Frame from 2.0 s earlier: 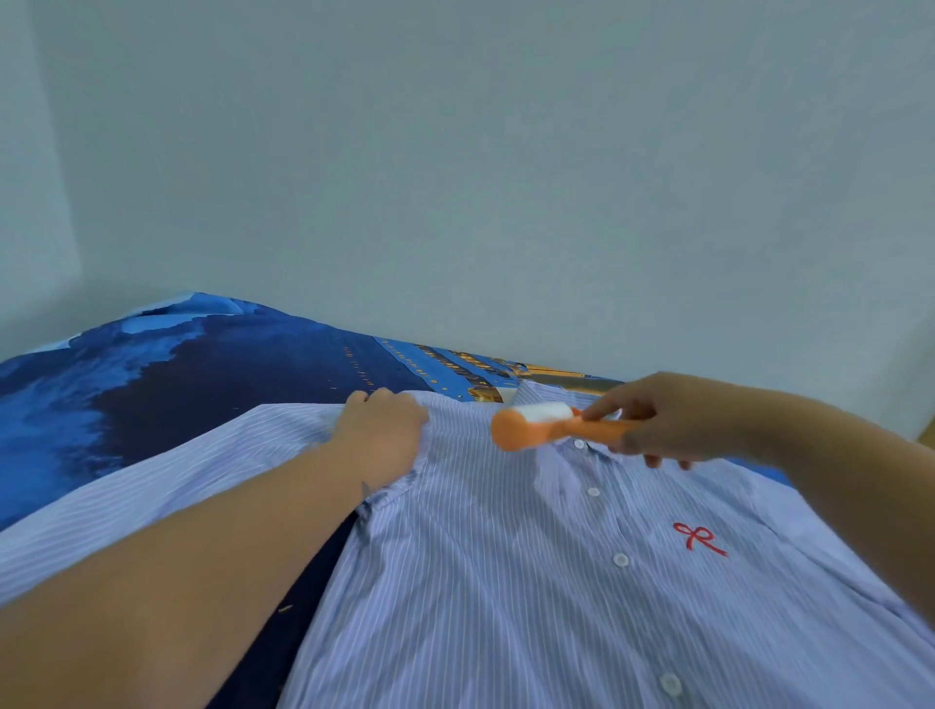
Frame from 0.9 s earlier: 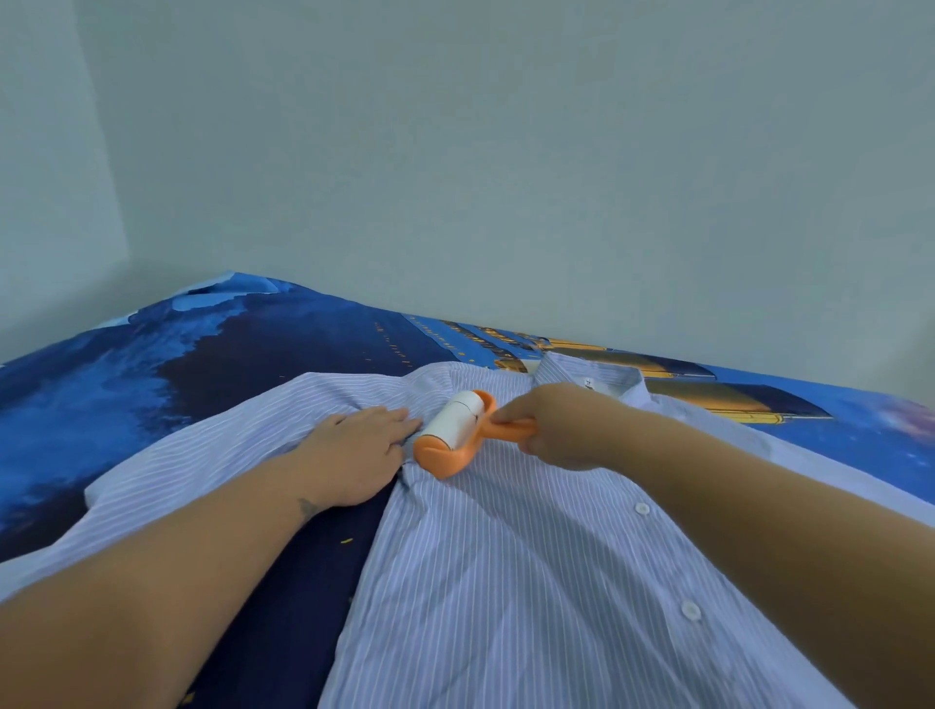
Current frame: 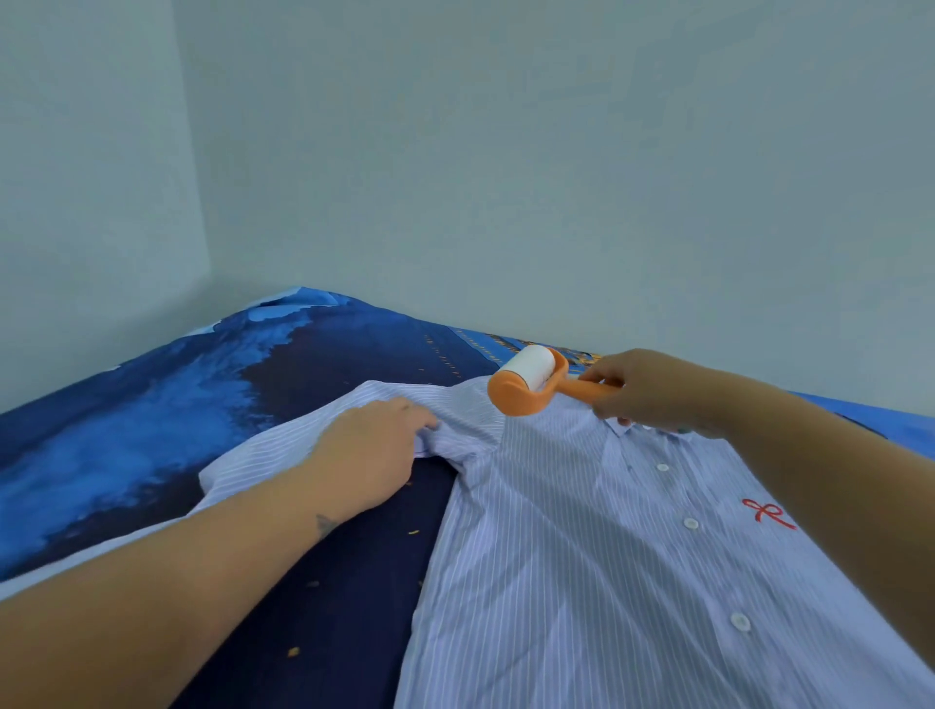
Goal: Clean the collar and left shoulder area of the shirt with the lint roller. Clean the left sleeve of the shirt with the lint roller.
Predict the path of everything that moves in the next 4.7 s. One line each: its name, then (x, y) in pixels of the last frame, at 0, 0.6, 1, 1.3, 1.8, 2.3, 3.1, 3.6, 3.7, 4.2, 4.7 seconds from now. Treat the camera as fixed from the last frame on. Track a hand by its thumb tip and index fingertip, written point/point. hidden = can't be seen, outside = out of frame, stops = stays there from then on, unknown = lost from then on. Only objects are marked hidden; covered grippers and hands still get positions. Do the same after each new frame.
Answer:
orange lint roller: (548, 382) (463, 399) (493, 406) (457, 410) (360, 408) (480, 373) (330, 432) (469, 426) (494, 426) (508, 374) (333, 413)
blue striped button-up shirt: (614, 570) (564, 568) (597, 544) (581, 541) (543, 557) (607, 529) (554, 554) (595, 535) (596, 535) (603, 528) (518, 556)
left hand: (407, 435)/(436, 417) (299, 418)/(279, 423) (276, 397)/(280, 402) (337, 400)/(342, 395) (343, 458)/(315, 461) (331, 460)/(331, 426) (279, 422)/(297, 431) (272, 424)/(304, 420) (267, 425)/(302, 420) (243, 436)/(299, 408) (86, 435)/(102, 427)
right hand: (569, 392)/(584, 410) (472, 429)/(483, 429) (522, 409)/(515, 405) (490, 410)/(481, 413) (402, 398)/(388, 405) (510, 381)/(491, 372) (367, 422)/(351, 418) (496, 419)/(475, 417) (524, 420)/(499, 416) (545, 378)/(527, 368) (378, 392)/(349, 389)

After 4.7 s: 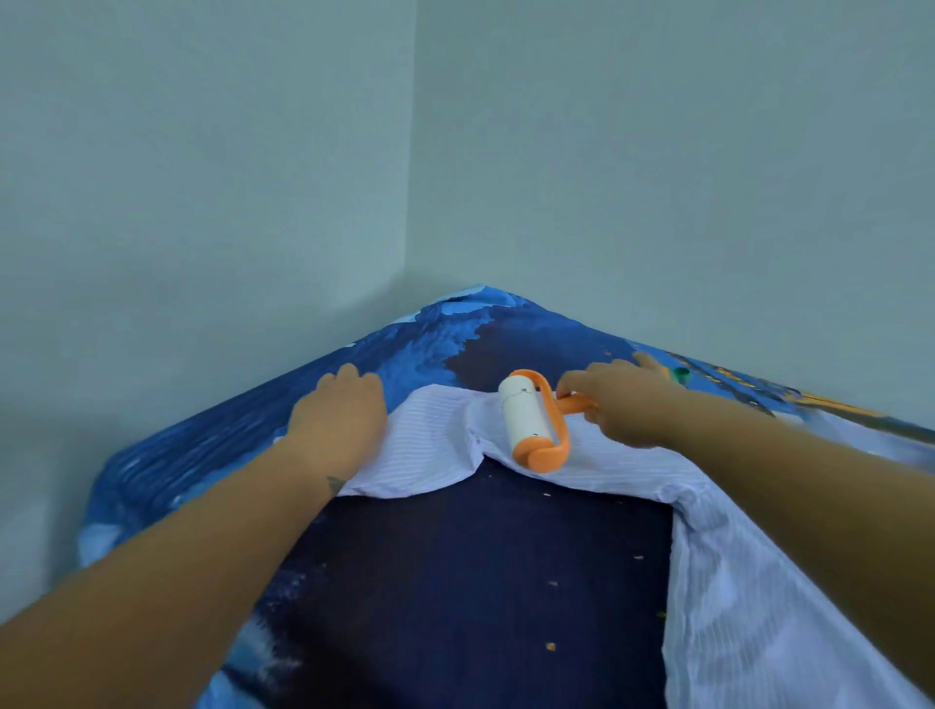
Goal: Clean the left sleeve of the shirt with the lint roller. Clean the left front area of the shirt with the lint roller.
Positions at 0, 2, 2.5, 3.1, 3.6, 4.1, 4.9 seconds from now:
orange lint roller: (544, 417) (355, 412) (419, 386) (497, 353) (639, 456) (822, 474) (809, 486)
blue striped button-up shirt: (752, 614) (822, 679) stops
left hand: (358, 402)/(364, 397) (525, 468)/(517, 471) unknown
right hand: (591, 404)/(560, 395) (406, 381)/(390, 392) unknown

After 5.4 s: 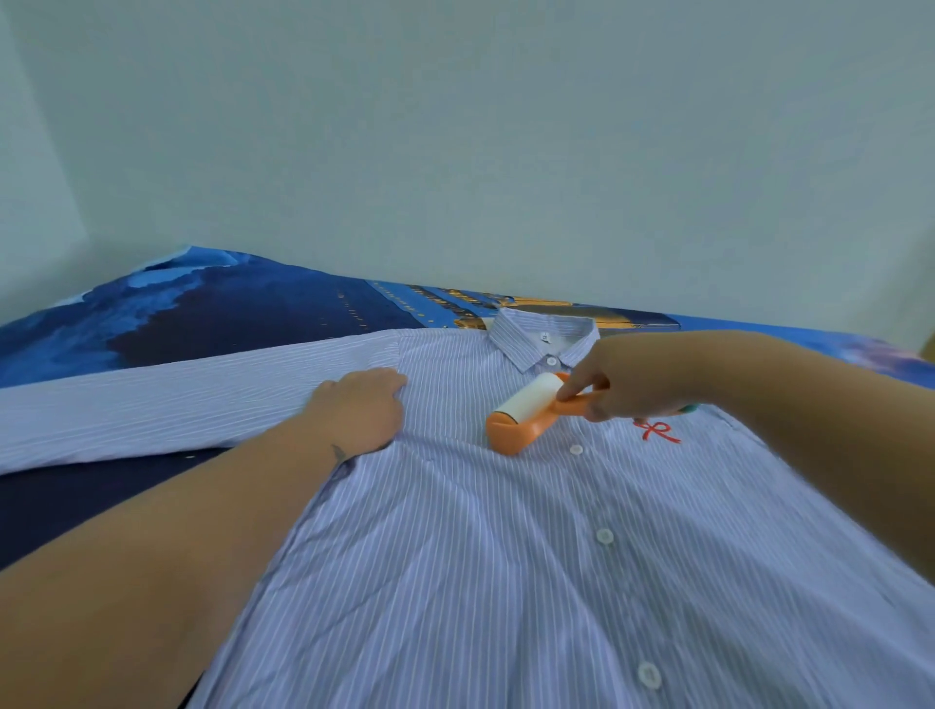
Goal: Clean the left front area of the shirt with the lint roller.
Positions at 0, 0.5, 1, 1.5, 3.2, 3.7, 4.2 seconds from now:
orange lint roller: (538, 411) (621, 439) (622, 395) (690, 388) (537, 468) (709, 479) (555, 519)
left hand: (384, 396)/(401, 394) (377, 399)/(393, 407) (411, 435)/(403, 432) (391, 442)/(394, 439) (321, 449)/(336, 440) (300, 437)/(309, 429) (314, 524)/(302, 484)
right hand: (568, 409)/(551, 406) (649, 431)/(631, 433) (676, 401)/(670, 398) (753, 404)/(704, 401) (601, 505)/(549, 492) (825, 552)/(773, 538) (646, 590)/(569, 567)

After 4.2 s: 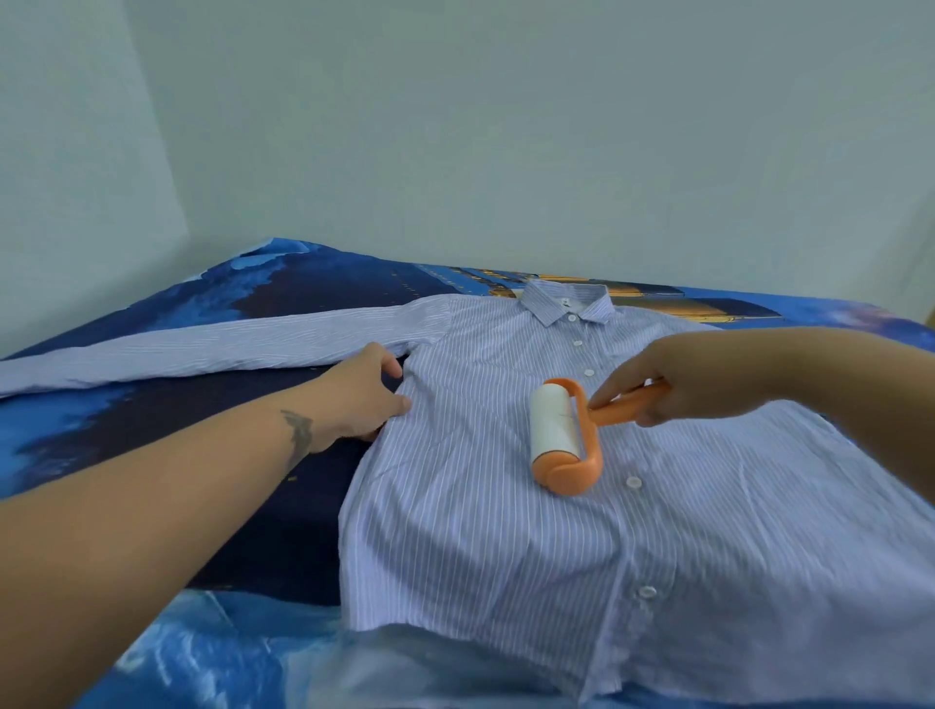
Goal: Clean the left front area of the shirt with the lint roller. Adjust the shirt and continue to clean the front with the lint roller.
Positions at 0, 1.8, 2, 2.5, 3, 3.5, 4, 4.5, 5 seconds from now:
orange lint roller: (576, 428) hidden hidden (467, 491) (703, 419) (589, 453) (573, 396) stops
blue striped button-up shirt: (606, 456) (606, 456) (606, 456) (606, 456) (606, 456) (606, 456) (563, 413) (557, 409) (558, 405)

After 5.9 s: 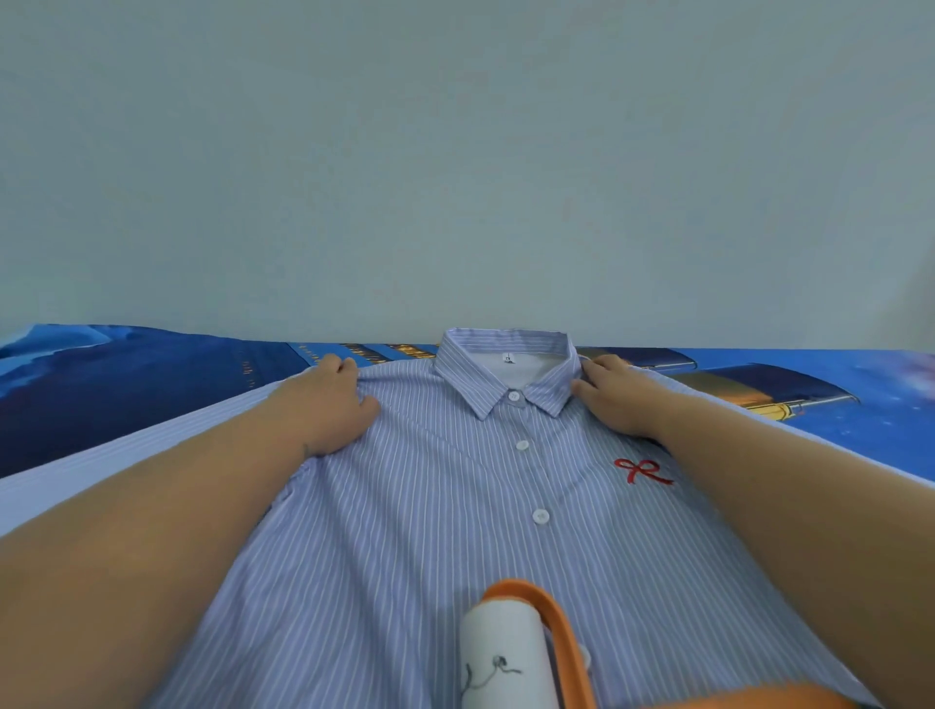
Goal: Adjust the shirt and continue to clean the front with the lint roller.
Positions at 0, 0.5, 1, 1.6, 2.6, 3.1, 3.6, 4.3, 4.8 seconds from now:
orange lint roller: (548, 665) (548, 665) (548, 665) (616, 574) outside outside outside outside hidden
blue striped button-up shirt: (519, 519) (518, 515) (586, 702) stops
left hand: (371, 391)/(352, 367) (267, 406)/(283, 400) (261, 497)/(223, 523) (119, 667)/(113, 672) outside unknown
right hand: (573, 379)/(575, 364) (633, 401)/(622, 397) (673, 703)/(647, 656) outside outside unknown

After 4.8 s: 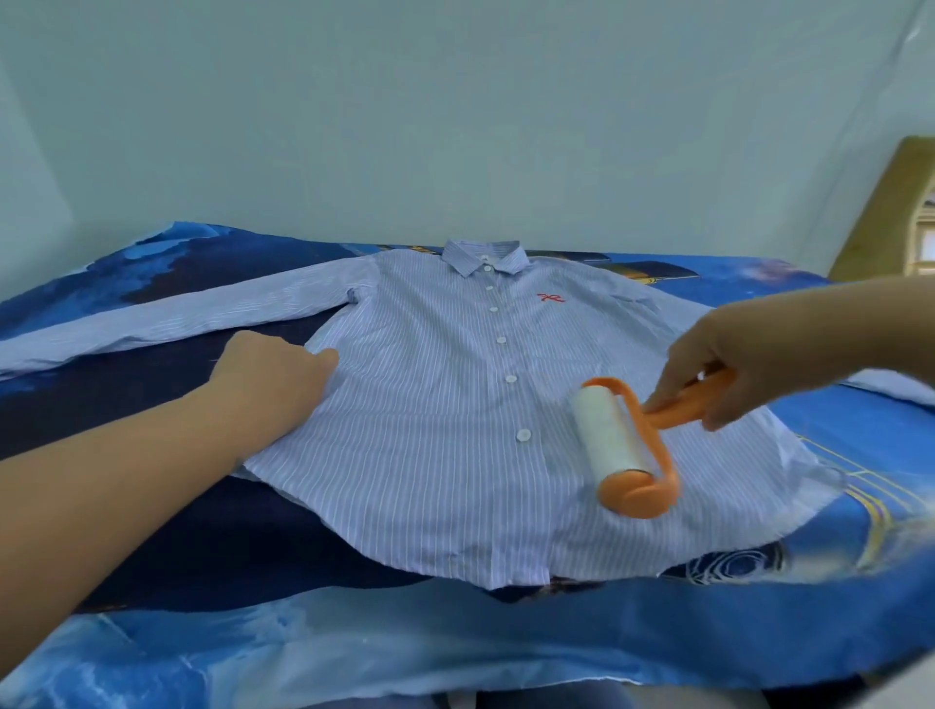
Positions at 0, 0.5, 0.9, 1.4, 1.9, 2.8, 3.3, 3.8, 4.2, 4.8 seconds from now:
orange lint roller: (636, 437) (596, 377) (581, 387) (746, 401) (678, 422) (728, 453) (813, 449) (807, 370) (639, 326) (652, 341)
right hand: (682, 443)/(650, 425) (644, 366)/(605, 355) (631, 386)/(594, 369) (811, 398)/(765, 389) (740, 410)/(683, 403) (789, 453)/(747, 432) (883, 437)/(836, 427) (843, 352)/(805, 345) (687, 325)/(665, 323) (692, 339)/(667, 335)

